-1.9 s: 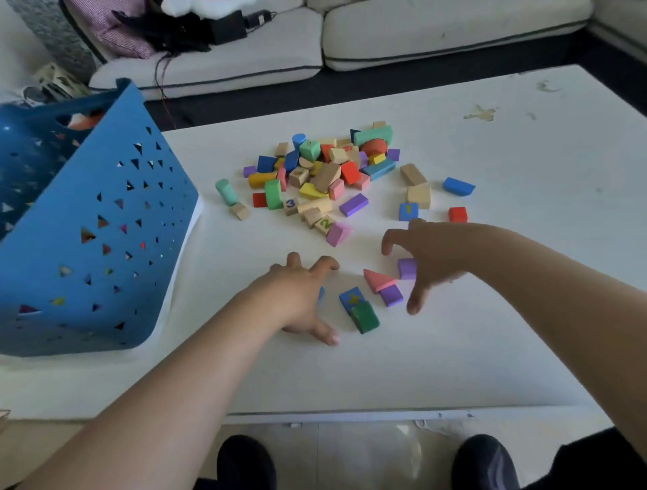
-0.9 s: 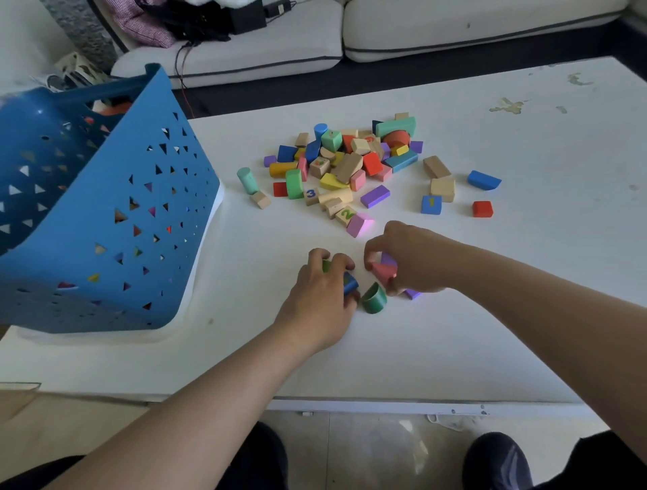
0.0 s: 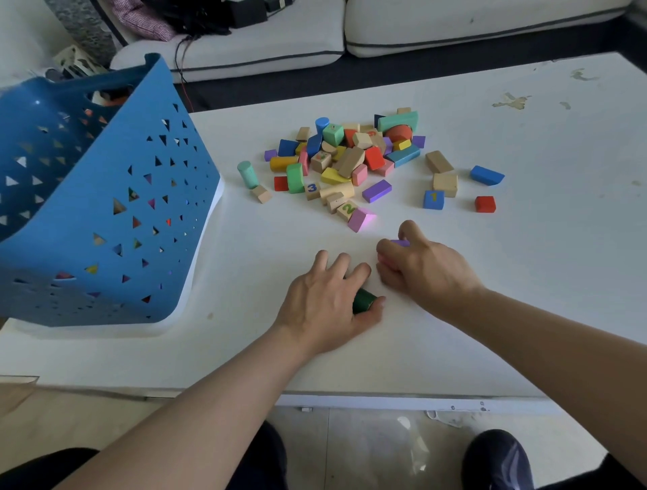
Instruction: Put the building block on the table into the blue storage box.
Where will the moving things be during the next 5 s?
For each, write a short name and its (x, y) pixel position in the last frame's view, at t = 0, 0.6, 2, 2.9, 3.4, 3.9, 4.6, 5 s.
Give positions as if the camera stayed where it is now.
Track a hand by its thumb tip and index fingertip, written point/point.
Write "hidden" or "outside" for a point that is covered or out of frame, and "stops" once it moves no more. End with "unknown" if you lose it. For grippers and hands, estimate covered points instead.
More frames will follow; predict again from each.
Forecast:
dark green and blue blocks: (362, 300) (341, 234) hidden hidden hidden hidden hidden hidden
pink wedge and purple blocks: (396, 253) (367, 183) hidden hidden hidden hidden hidden hidden
light green rounded blocks: (294, 178) (294, 178) (294, 178) (294, 174) (292, 215) (294, 238) (265, 156) (59, 79)
plain wood and dark purple blocks: (350, 161) (350, 161) hidden (339, 159) (336, 197) (346, 216) (376, 153) (264, 120)
left hand: (379, 294)/(351, 281) (364, 223)/(331, 220) (71, 37)/(75, 46) (316, 162)/(296, 151) (302, 208)/(284, 214) (299, 237)/(281, 229) (277, 137)/(257, 155) (65, 36)/(73, 82)
right hand: (380, 260)/(388, 256) (356, 179)/(363, 181) (189, 92)/(196, 89) (316, 171)/(337, 134) (310, 209)/(333, 191) (316, 225)/(331, 196) (347, 170)/(359, 151) (240, 143)/(242, 117)

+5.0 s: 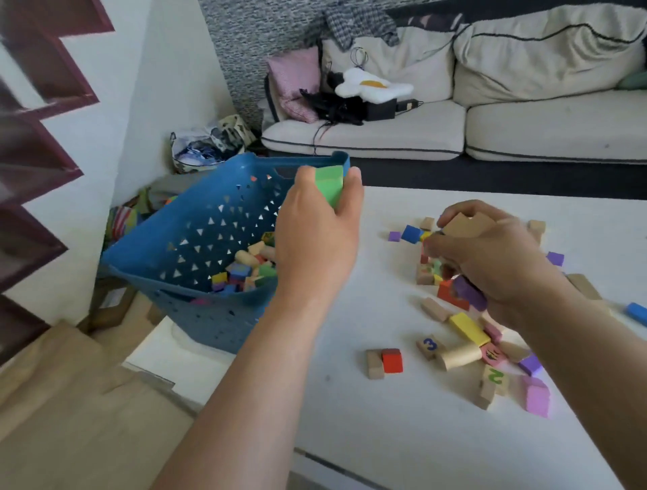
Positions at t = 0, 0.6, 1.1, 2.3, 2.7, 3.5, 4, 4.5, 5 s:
light green rounded blocks: (329, 185) (213, 213) hidden hidden hidden hidden hidden hidden hidden
plain wood and dark purple blocks: (466, 237) (257, 171) hidden hidden hidden hidden hidden hidden hidden
wooden cylinder with small cubes: (459, 356) (459, 356) (459, 356) (456, 358) (455, 359) (443, 349) (436, 332) (410, 263) (251, 163)
number 2 cube with pink and purple blocks: (495, 380) (495, 380) (495, 380) (495, 371) (490, 368) (482, 341) (490, 328) (461, 262) (333, 145)
left hand: (353, 163)/(332, 186) (238, 197)/(231, 213) (255, 170)/(255, 157) (464, 385)/(437, 329) (457, 379)/(441, 329) (446, 364)/(431, 328) (433, 341)/(423, 315) (410, 273)/(395, 270) (267, 174)/(252, 192)
right hand: (427, 246)/(437, 226) (227, 167)/(241, 177) (316, 139)/(312, 167) (476, 401)/(477, 305) (468, 391)/(459, 311) (466, 353)/(465, 321) (475, 336)/(470, 303) (439, 272)/(440, 254) (317, 167)/(315, 161)

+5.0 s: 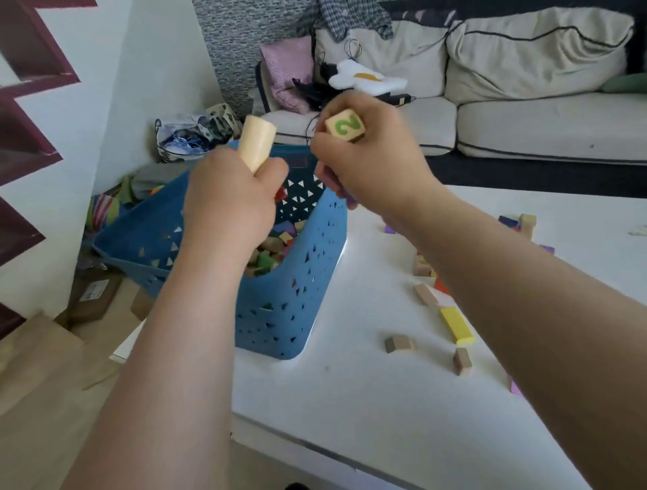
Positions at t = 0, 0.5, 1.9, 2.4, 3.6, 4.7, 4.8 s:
number 2 cube with pink and purple blocks: (345, 126) (295, 169) hidden hidden hidden hidden hidden
small wooden blocks: (462, 361) (462, 361) (459, 360) (447, 353) (413, 228) hidden hidden
yellow plank and pink wedge: (457, 325) (457, 325) (457, 325) (459, 319) (433, 206) hidden hidden
left hand: (273, 156)/(255, 175) (268, 186)/(231, 173) (496, 393)/(433, 327) (452, 353)/(424, 327) (423, 232)/(389, 218) (477, 237)/(469, 208) (491, 259)/(484, 232)
right hand: (326, 149)/(324, 144) (263, 179)/(281, 169) (487, 333)/(493, 316) (448, 324)/(458, 306) (433, 196)/(429, 194) (548, 264)/(543, 267) (567, 276)/(574, 268)

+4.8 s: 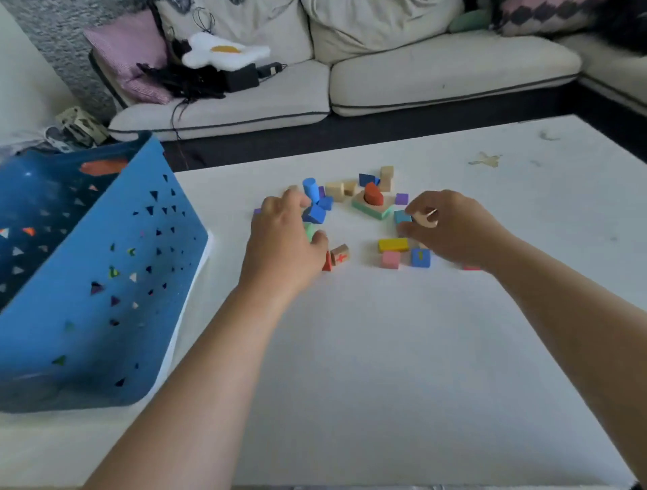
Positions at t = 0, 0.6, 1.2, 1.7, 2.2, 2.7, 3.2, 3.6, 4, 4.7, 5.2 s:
red half-round block and wooden cube: (333, 258) (329, 256) (317, 280) (295, 310) (293, 303) (269, 282) outside outside hidden hidden hidden
yellow, pink, teal and wooden blocks: (396, 249) (396, 246) (352, 275) (333, 301) (326, 286) (320, 291) (265, 222) outside (16, 300) hidden hidden
red, blue and mint cubes: hidden hidden hidden hidden hidden hidden (373, 309) (373, 309) (373, 309) (373, 309) (345, 279)
left hand: (320, 228)/(308, 200) (363, 253)/(324, 224) (330, 279)/(315, 277) (308, 311)/(293, 307) (304, 299)/(287, 297) (277, 277)/(261, 283) outside outside outside (218, 196)/(216, 178) (284, 266)/(284, 249)
right hand: (395, 224)/(406, 213) (382, 266)/(403, 204) (341, 294)/(349, 262) (322, 325)/(321, 283) (316, 315)/(321, 277) (316, 317)/(309, 275) (248, 253)/(258, 224) outside outside (355, 279)/(357, 258) (338, 293)/(335, 291)

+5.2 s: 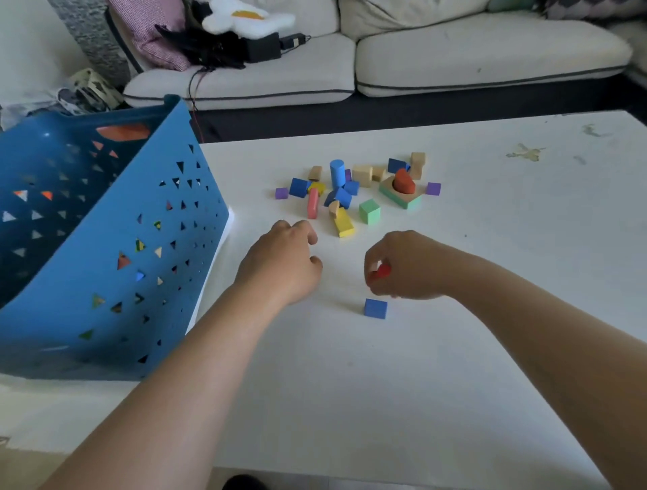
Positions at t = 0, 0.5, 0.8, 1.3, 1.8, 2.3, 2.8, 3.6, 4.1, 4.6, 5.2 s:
red, blue and mint cubes: (381, 271) (384, 214) (369, 182) (370, 211) (355, 182) (19, 100) hidden hidden hidden hidden hidden
yellow, pink and blue blocks: (342, 220) (342, 220) (341, 213) (333, 212) (303, 210) outside hidden hidden hidden hidden hidden
blue cylinder with blue and yellow blocks: (338, 174) (338, 174) (338, 174) (338, 174) (338, 174) (338, 174) (338, 174) (338, 174) (342, 179) (339, 224) (297, 266)
mint arch with red and wooden blocks: (401, 189) (401, 189) (401, 189) (401, 189) (401, 189) (401, 189) (401, 189) (401, 189) (393, 192) (400, 210) (352, 264)
left hand: (313, 252)/(313, 233) (342, 237)/(313, 201) (371, 229)/(338, 177) (349, 228)/(338, 215) (318, 206)/(307, 205) outside outside (358, 214)/(323, 170) (374, 197)/(354, 165) (346, 234)/(339, 218) (304, 270)/(293, 261)
right hand: (368, 284)/(365, 282) (384, 215)/(375, 214) (370, 181)/(363, 178) (360, 213)/(365, 208) (339, 181)/(349, 179) (25, 109)/(47, 105) (136, 106)/(154, 120) (389, 204)/(420, 161) (382, 191)/(390, 180) (381, 217)/(393, 212) (328, 266)/(346, 268)

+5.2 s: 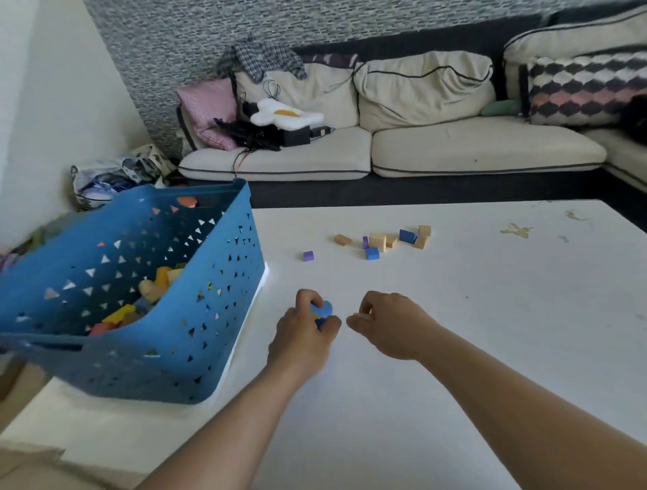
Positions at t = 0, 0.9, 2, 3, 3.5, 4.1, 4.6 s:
blue cylinder with blue and yellow blocks: (321, 312) hidden hidden hidden (131, 284) (131, 284) hidden
mint arch with red and wooden blocks: (368, 313) (155, 272) hidden hidden (131, 301) (131, 301) hidden
wooden block with blue and purple blocks: (375, 245) (375, 245) (375, 245) (374, 257) (347, 325) (208, 202) (74, 224)
dark blue block with wooden cubes: (411, 236) (411, 236) (411, 236) (396, 256) (383, 315) (283, 213) (151, 238)
left hand: (330, 314)/(321, 306) (63, 206)/(82, 224) (357, 255)/(334, 235) (386, 268)/(365, 256) (357, 328)/(328, 319) (226, 201)/(212, 217) (99, 217)/(97, 253)
right hand: (349, 312)/(363, 315) (127, 191)/(140, 215) (412, 245)/(423, 235) (380, 262)/(389, 252) (365, 317)/(394, 313) (240, 189)/(272, 221) (109, 193)/(138, 210)

